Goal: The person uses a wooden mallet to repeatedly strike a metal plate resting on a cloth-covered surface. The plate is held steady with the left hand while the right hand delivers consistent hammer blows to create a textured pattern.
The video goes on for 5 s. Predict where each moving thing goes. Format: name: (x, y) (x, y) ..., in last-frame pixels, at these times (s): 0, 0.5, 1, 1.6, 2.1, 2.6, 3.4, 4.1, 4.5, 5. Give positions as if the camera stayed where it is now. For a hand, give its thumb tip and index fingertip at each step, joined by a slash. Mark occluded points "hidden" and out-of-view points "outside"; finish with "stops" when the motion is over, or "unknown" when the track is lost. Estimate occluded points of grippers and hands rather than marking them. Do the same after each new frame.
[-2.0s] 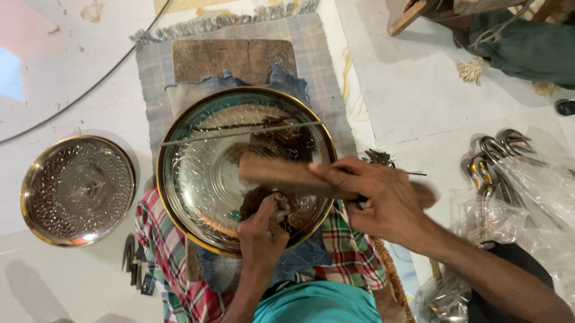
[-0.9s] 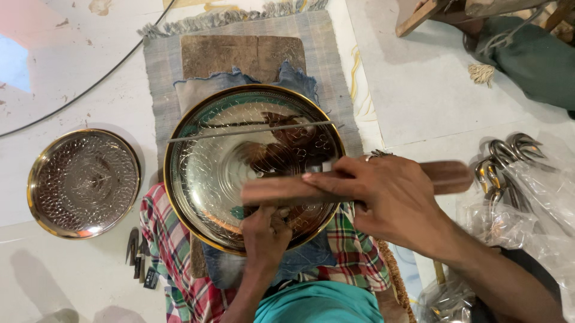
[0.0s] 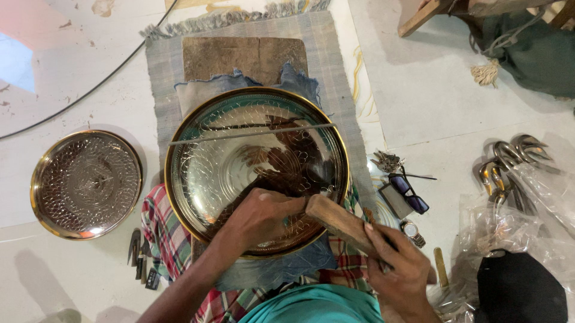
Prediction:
wooden stick mallet: (368, 240) (352, 183) (355, 183) (355, 191) (369, 220) (392, 208) (374, 232) (351, 235) (354, 234) (358, 231)
small metal engraving chisel: (301, 207) (280, 206) hidden hidden hidden hidden (326, 189) (324, 205) (326, 206) (322, 191)
left hand: (281, 214)/(307, 200) (274, 219)/(280, 197) (272, 209)/(277, 199) (280, 210)/(289, 193) (287, 219)/(304, 205) (300, 176)/(309, 166) (313, 191)/(341, 186) (315, 197)/(335, 212) (307, 198)/(329, 209) (294, 185)/(334, 188)
right hand: (371, 256)/(379, 226) (373, 212)/(328, 163) (368, 211)/(310, 168) (369, 214)/(329, 170) (374, 236)/(370, 201) (370, 216)/(378, 201) (359, 254)/(383, 223) (337, 240)/(368, 228) (338, 245)/(369, 229) (357, 253)/(377, 235)

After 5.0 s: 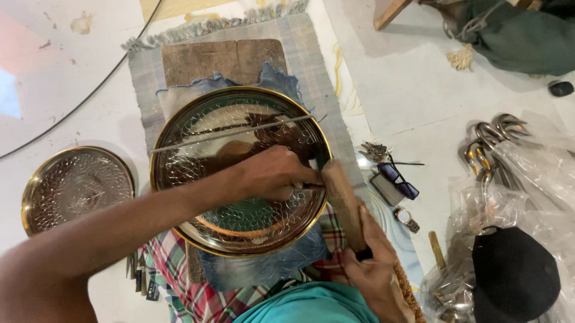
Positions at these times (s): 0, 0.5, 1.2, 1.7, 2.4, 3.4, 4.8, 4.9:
wooden stick mallet: (352, 223) (360, 177) (361, 187) (368, 212) (344, 225) (366, 179) (375, 202) (361, 214)
small metal engraving chisel: (313, 186) (300, 169) (303, 175) (306, 179) (312, 197) (287, 180) (305, 180) (303, 183)
left hand: (286, 183)/(324, 182) (278, 186)/(301, 160) (276, 172)/(283, 164) (287, 184)/(315, 171) (289, 194)/(321, 198) (269, 189)/(288, 171) (280, 189)/(307, 176) (280, 189)/(311, 179)
right hand: (353, 244)/(371, 224) (367, 203)/(364, 154) (361, 210)/(353, 161) (354, 231)/(372, 193) (334, 247)/(356, 211) (362, 198)/(370, 153) (373, 223)/(387, 182) (369, 238)/(370, 199)

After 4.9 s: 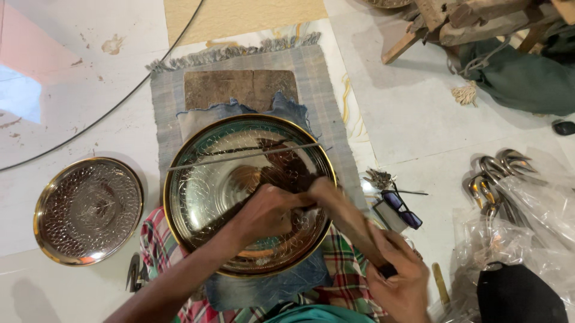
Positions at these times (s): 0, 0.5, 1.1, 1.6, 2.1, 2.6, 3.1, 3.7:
wooden stick mallet: (364, 240) (356, 263) (372, 253) (376, 219) (360, 216) (373, 232) (402, 258) (364, 264)
small metal engraving chisel: (307, 205) (311, 218) (306, 215) (299, 210) (292, 205) (300, 210) (309, 216) (306, 214)
left hand: (284, 210)/(315, 202) (290, 218)/(321, 214) (279, 216)/(314, 209) (275, 219)/(292, 198) (277, 215)/(293, 195) (289, 214)/(306, 203) (281, 220)/(316, 213) (277, 221)/(311, 210)
right hand: (371, 266)/(373, 226) (362, 294)/(370, 258) (367, 277)/(380, 240) (385, 245)/(358, 201) (361, 242)/(361, 196) (375, 254)/(362, 211) (376, 275)/(403, 246) (357, 285)/(372, 251)

